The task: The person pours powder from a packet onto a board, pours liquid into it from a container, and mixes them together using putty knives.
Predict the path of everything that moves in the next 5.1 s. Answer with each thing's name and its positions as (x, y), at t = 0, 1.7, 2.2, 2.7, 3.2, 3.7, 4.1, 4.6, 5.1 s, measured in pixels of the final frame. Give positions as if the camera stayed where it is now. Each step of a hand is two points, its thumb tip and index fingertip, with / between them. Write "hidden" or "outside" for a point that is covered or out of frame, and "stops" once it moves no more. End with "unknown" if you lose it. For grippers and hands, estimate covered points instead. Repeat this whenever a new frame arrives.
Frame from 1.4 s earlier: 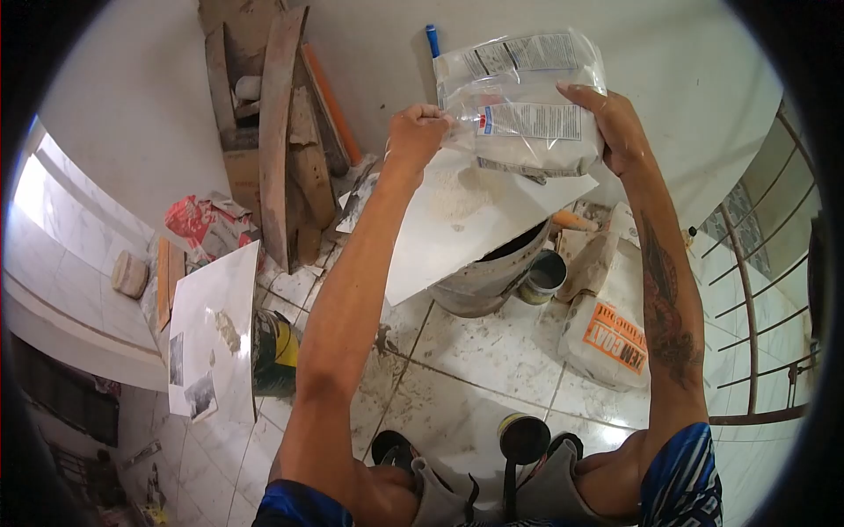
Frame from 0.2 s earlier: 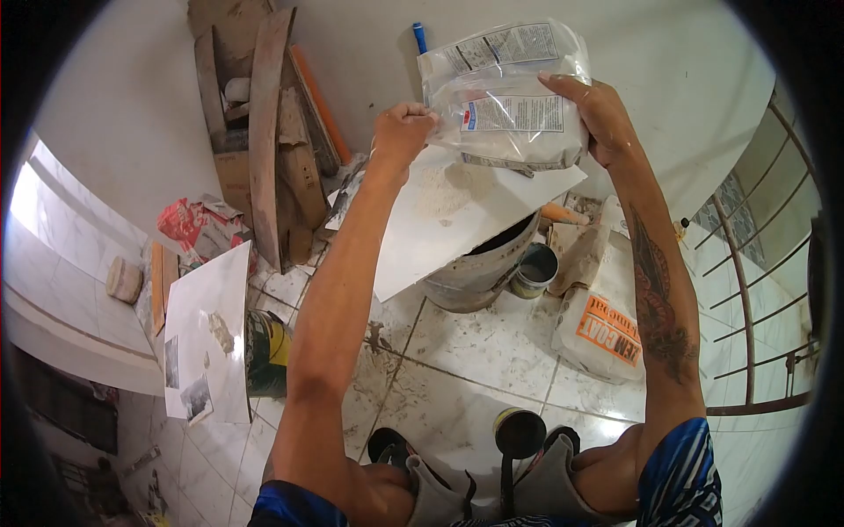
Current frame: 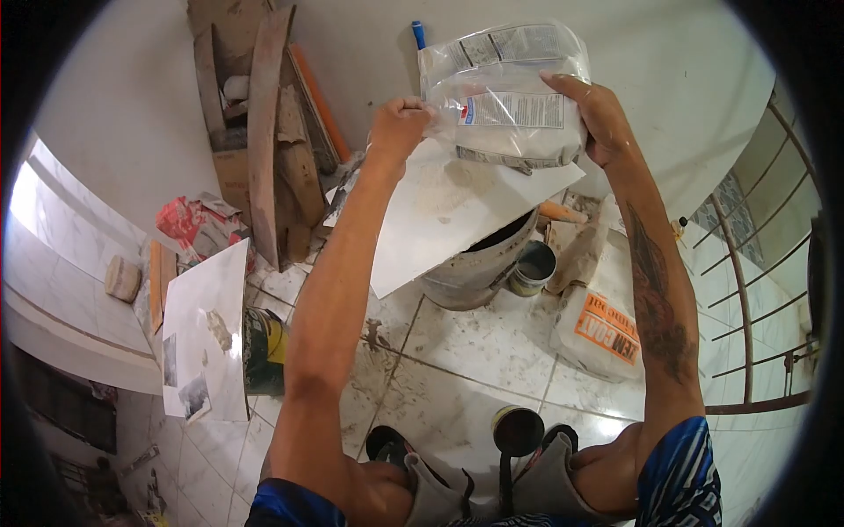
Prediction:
clear plastic powder packet: (505, 96) hidden hidden hidden (514, 322) stops
large metal putty knife: (342, 200) (342, 200) (342, 200) (342, 200) (342, 200) (342, 200) (361, 200) (363, 199) (408, 134)
small metal putty knife: hidden (510, 150) (510, 150) (510, 150) (510, 150) (510, 150) (510, 150) (524, 172) (524, 175)

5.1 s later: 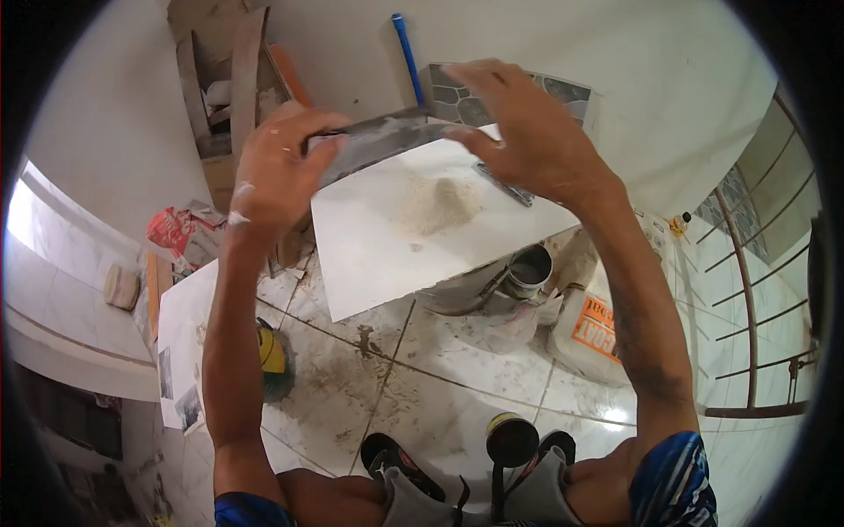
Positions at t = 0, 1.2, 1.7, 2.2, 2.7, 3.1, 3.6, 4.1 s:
large metal putty knife: (376, 141) (615, 82) (549, 94) (446, 141) (444, 136) (419, 160) (432, 170) (419, 156)
small metal putty knife: (505, 184) (511, 175) (420, 87) (308, 97) (305, 83) (326, 135) (338, 186) (338, 196)
left hand: (337, 144)/(336, 129) (509, 174)/(542, 156) (416, 92)/(400, 75) (297, 102)/(293, 107) (291, 91)/(291, 93) (312, 131)/(309, 139) (324, 172)/(323, 175) (325, 190)/(318, 186)
right hand: (456, 125)/(462, 82) (629, 70)/(614, 85) (559, 95)/(558, 114) (460, 154)/(490, 164) (458, 148)/(484, 153) (442, 170)/(469, 171) (463, 173)/(480, 172) (444, 174)/(471, 177)

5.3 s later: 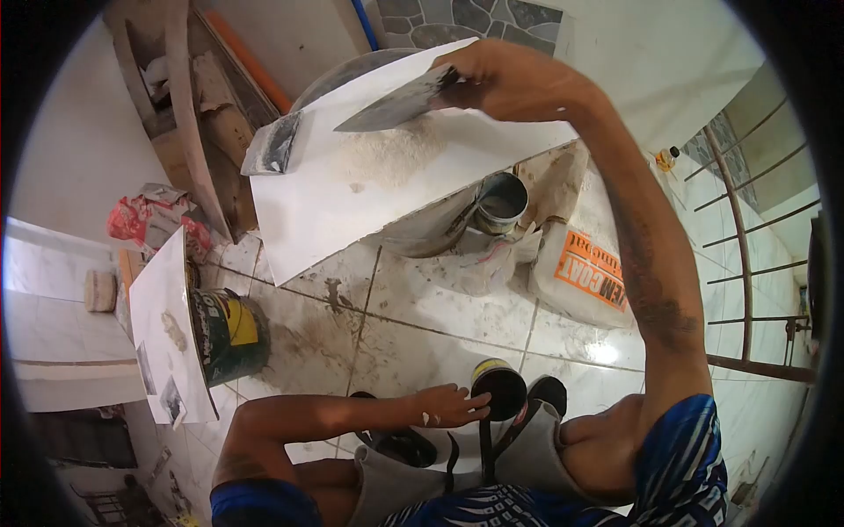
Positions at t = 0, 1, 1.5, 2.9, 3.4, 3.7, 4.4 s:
large metal putty knife: (398, 103) (384, 79) (373, 49) (354, 83) (335, 75) (336, 91) (362, 103)
small dark green can with yellow label: (497, 390) (488, 386) (461, 366) (243, 291) (232, 297) (223, 294) (243, 243)
left hand: (461, 415)/(484, 408) (460, 411)/(467, 405) (418, 410)/(446, 392) (246, 374)/(192, 336) (241, 372)/(186, 340) (233, 361)/(178, 331) (235, 282)/(189, 243)
right hand: (438, 98)/(431, 86) (385, 79)/(420, 87) (392, 56)/(440, 63) (396, 84)/(421, 85) (371, 88)/(404, 90) (371, 102)/(399, 102) (403, 102)/(415, 96)

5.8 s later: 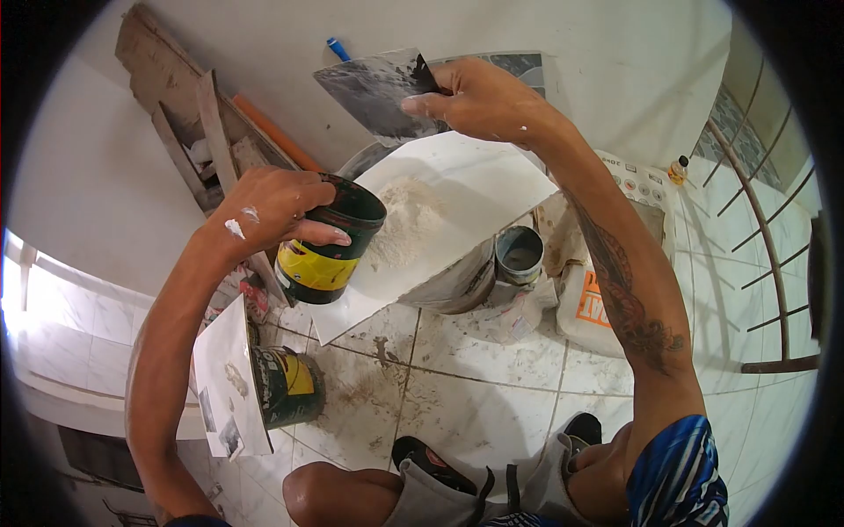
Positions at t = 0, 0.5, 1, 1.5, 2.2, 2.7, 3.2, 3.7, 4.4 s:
large metal putty knife: (382, 96) (379, 95) (377, 94) (375, 93) (376, 95) (376, 95) (402, 88) (438, 102) (434, 108)
small dark green can with yellow label: (330, 240) (333, 239) (327, 240) (323, 242) (320, 243) (317, 245) (315, 232) (351, 317) (525, 369)
left hand: (342, 249)/(317, 207) (348, 249)/(325, 204) (341, 251)/(318, 205) (339, 253)/(314, 207) (337, 254)/(311, 208) (335, 256)/(305, 212) (318, 238)/(280, 210) (351, 393)/(312, 371) (501, 400)/(497, 386)
right hand: (404, 107)/(438, 119) (400, 110)/(433, 121) (399, 110)/(430, 122) (399, 110)/(429, 122) (399, 111)/(431, 123) (399, 110)/(434, 122) (410, 95)/(432, 101) (439, 93)/(446, 98) (440, 93)/(455, 88)

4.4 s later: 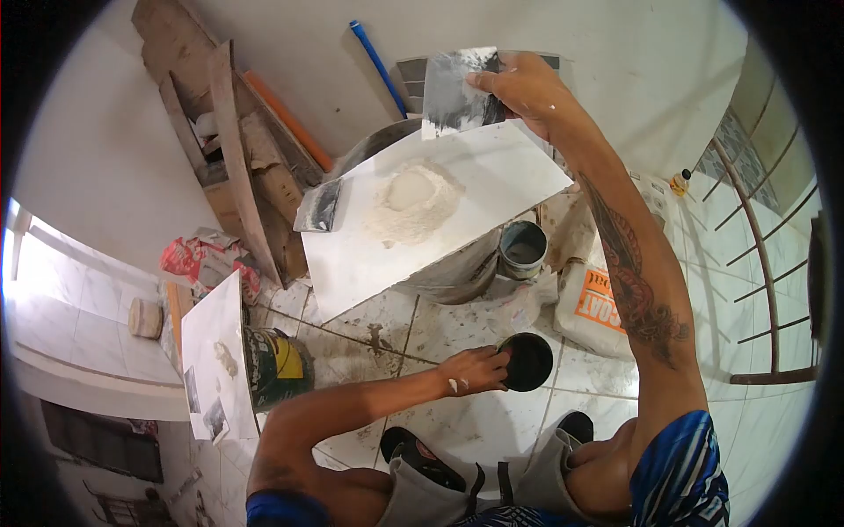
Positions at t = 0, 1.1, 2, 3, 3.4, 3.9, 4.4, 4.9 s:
large metal putty knife: (463, 92) (470, 92) (431, 169) (399, 170) (446, 196) (438, 134) (418, 125) (368, 130)
small metal putty knife: (318, 207) (318, 207) (298, 153) (349, 172) (348, 158) (330, 142) (312, 145) (323, 143)
left hand: (500, 391)/(496, 376) (320, 194)/(317, 187) (292, 139)/(307, 140) (334, 146)/(356, 147) (334, 140)/(354, 137) (324, 130)/(326, 124) (308, 135)/(309, 128) (315, 134)/(318, 126)
right hand: (472, 77)/(483, 76) (500, 68)/(478, 62) (454, 128)/(470, 130) (399, 142)/(430, 164) (440, 163)/(479, 182) (451, 139)/(462, 129) (444, 133)/(434, 114) (401, 146)/(367, 125)

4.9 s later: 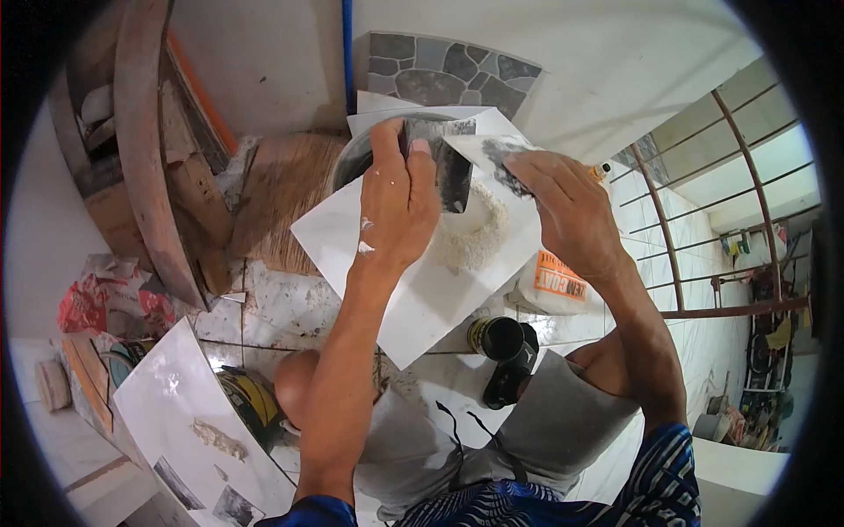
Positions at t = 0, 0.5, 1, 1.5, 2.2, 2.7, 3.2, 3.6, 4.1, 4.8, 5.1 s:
large metal putty knife: (493, 161) (509, 184) (514, 157) (470, 164) (428, 179) (553, 210) (531, 220) (535, 193) (502, 162) (548, 250) (511, 268)
small metal putty knife: (439, 163) (365, 144) (325, 155) (316, 157) (300, 159) (315, 155) (322, 155) (326, 157) (328, 159) (336, 156) (342, 154)
left hand: (419, 144)/(405, 127) (332, 133)/(329, 125) (288, 148)/(302, 139) (277, 153)/(294, 143) (260, 158)/(271, 144) (273, 152)/(288, 145) (284, 150)/(301, 149) (290, 150)/(301, 141) (292, 152)/(301, 142) (302, 145)/(315, 140) (309, 145)/(323, 139)
right hand: (538, 194)/(513, 163) (546, 200)/(534, 184) (514, 135)/(514, 130) (473, 149)/(460, 135) (435, 152)/(414, 153) (564, 188)/(571, 192) (543, 200)/(549, 202) (543, 168)/(547, 169) (506, 141)/(505, 137) (567, 229)/(569, 239) (540, 256)/(530, 259)

